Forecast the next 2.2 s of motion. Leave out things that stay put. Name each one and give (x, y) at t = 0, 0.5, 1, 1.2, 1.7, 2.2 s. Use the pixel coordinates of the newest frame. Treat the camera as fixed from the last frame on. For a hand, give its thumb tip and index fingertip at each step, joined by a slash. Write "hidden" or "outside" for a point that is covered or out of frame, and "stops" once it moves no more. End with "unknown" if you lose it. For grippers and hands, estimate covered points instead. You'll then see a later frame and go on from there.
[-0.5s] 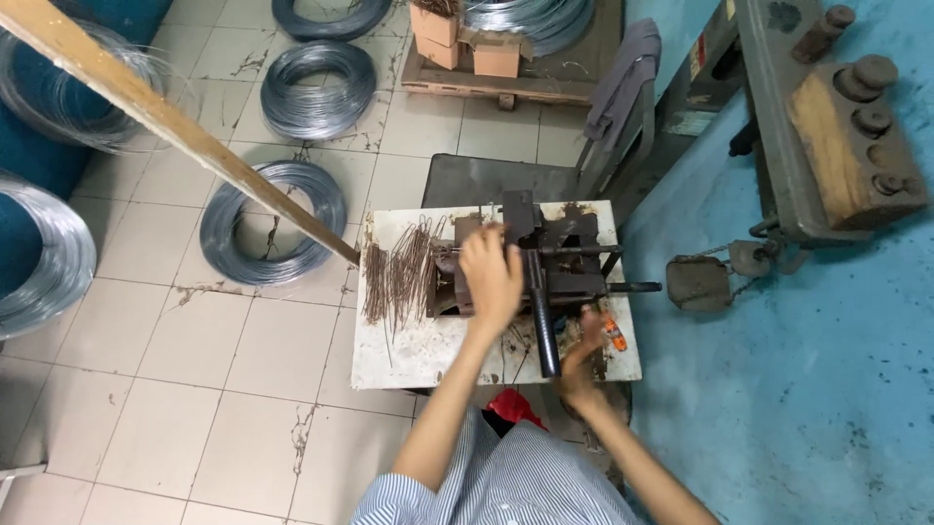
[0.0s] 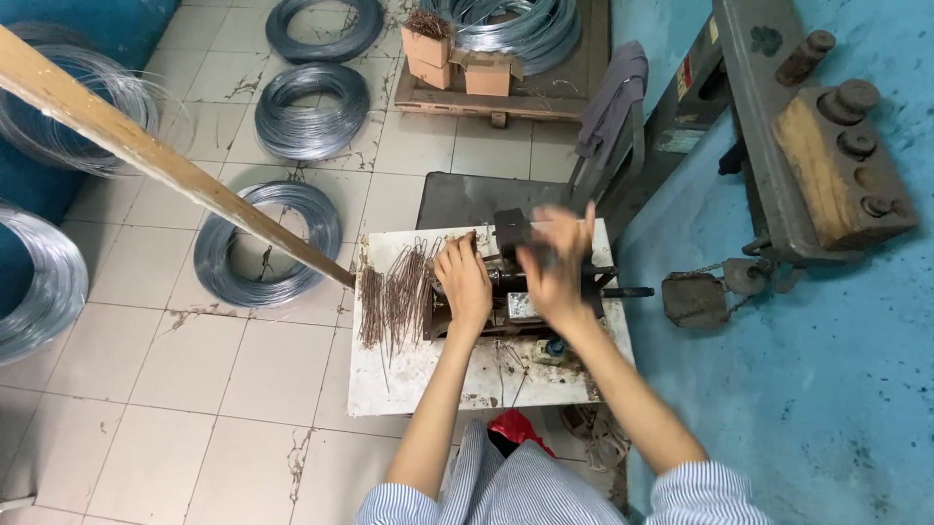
black metal lever handle of the wire bending machine: (537, 251) (491, 90) (491, 97) stops
right hand: (514, 248)/(530, 225) (478, 90)/(504, 67) (546, 179)/(552, 174) (604, 233)/(606, 237) (611, 254)/(605, 268) (624, 251)/(635, 250)

